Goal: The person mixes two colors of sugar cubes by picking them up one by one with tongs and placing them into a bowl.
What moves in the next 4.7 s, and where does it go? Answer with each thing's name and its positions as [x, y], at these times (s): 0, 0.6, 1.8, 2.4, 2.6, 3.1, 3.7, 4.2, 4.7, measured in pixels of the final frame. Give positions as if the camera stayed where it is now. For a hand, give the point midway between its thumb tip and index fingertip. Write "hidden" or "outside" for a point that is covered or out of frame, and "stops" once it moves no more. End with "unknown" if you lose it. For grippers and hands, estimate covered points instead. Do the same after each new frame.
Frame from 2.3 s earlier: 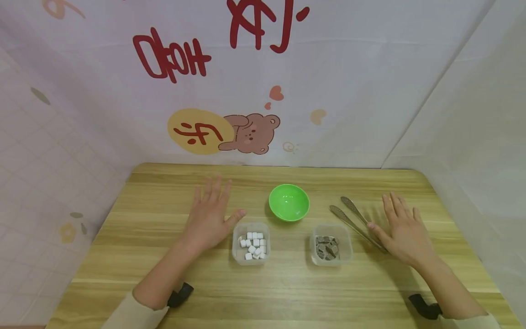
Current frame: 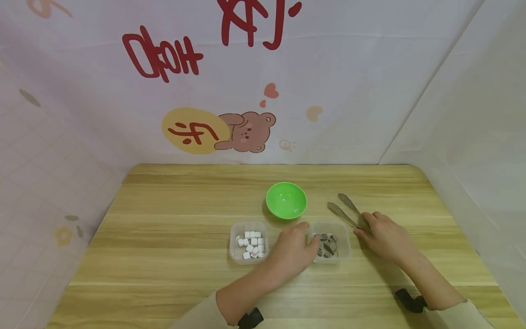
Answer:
metal tongs: [358, 220] [359, 219] [370, 210] [371, 213] [370, 215] [368, 222] [359, 231] [349, 235] [344, 237]
right hand: [362, 225] [364, 226] [376, 215] [378, 218] [378, 219] [377, 225] [368, 232] [367, 239] [364, 241]

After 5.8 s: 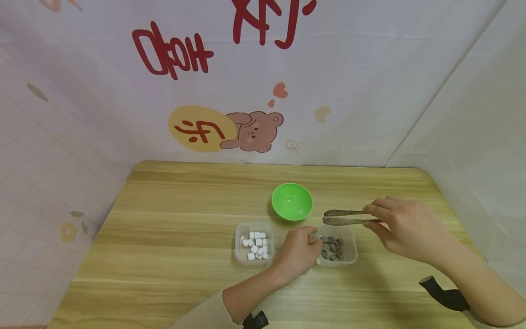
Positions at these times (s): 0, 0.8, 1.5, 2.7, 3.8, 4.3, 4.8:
metal tongs: [355, 218] [325, 201] [345, 200] [351, 234] [342, 237] [349, 234] [357, 224]
brown sugar cube: [327, 218] [301, 202] [288, 203] stops
brown sugar cube: hidden hidden hidden hidden hidden [324, 236] [329, 225]
right hand: [366, 220] [332, 204] [352, 203] [361, 233] [352, 240] [361, 236] [369, 227]

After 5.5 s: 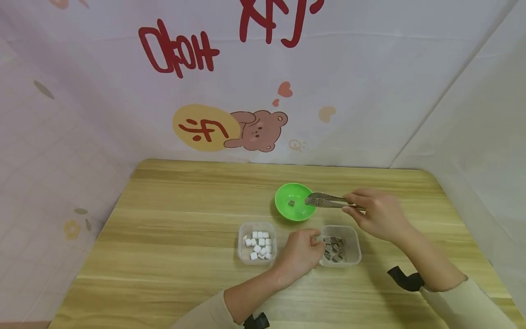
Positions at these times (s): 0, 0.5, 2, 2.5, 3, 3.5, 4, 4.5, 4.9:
metal tongs: [337, 202] [339, 203] [351, 236] [347, 236] [345, 235] [351, 233] [359, 226] [344, 202] [331, 200]
brown sugar cube: [309, 201] [293, 206] stops
brown sugar cube: hidden hidden hidden hidden hidden [328, 237] [330, 227] [314, 202] [304, 202]
right hand: [343, 205] [346, 207] [364, 239] [359, 239] [358, 239] [363, 235] [371, 230] [354, 207] [338, 203]

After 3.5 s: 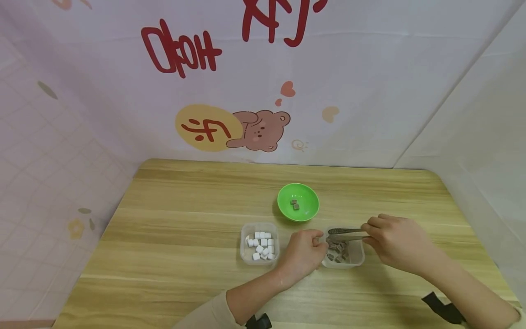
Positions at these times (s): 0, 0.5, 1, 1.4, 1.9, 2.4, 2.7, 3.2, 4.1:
metal tongs: [354, 234] [362, 227] [347, 203] [334, 200] [346, 202] [363, 215] [368, 227] [360, 239] [351, 241]
brown sugar cube: [331, 238] [333, 228] [317, 202] [307, 202] [301, 209] stops
right hand: [366, 236] [375, 231] [358, 207] [341, 204] [352, 205] [373, 217] [379, 230] [372, 241] [366, 246]

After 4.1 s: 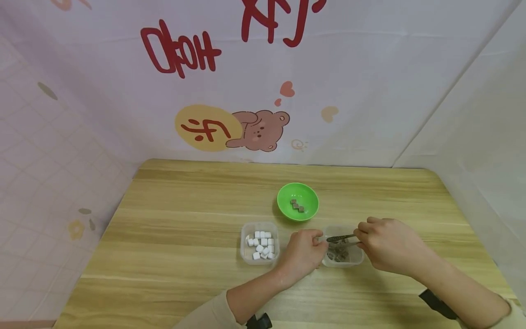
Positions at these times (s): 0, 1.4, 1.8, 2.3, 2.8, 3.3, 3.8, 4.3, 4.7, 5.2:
metal tongs: [351, 240] [360, 219] [344, 205] [339, 206] [358, 211] [366, 230] [355, 239] [349, 240] stops
brown sugar cube: hidden [330, 219] [316, 204] [288, 206] stops
right hand: [366, 246] [371, 222] [351, 208] [347, 209] [365, 213] [373, 231] [366, 243] [360, 245] stops

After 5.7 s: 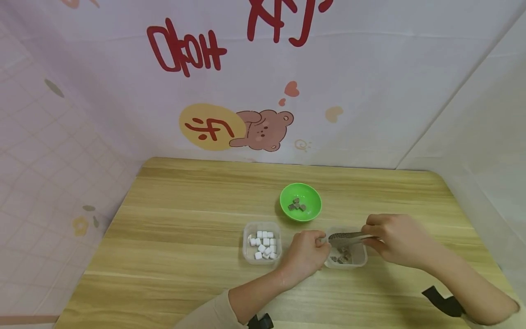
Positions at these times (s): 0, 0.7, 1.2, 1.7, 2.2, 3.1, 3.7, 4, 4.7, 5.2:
metal tongs: [356, 238] [364, 220] [340, 204] [354, 208] [371, 222] [360, 241] [358, 241] [360, 238] [353, 208] [339, 203]
brown sugar cube: [333, 241] [334, 220] [307, 208] [299, 210] stops
brown sugar cube: hidden hidden hidden hidden hidden hidden hidden [339, 243] [324, 208] [304, 204]
left hand: [331, 241] [330, 241] [330, 242] [330, 242] [330, 241] [330, 242] [330, 242] [331, 241] [331, 243] [327, 251]
right hand: [363, 243] [377, 224] [348, 207] [360, 210] [378, 224] [374, 243] [372, 243] [370, 238] [363, 212] [348, 207]

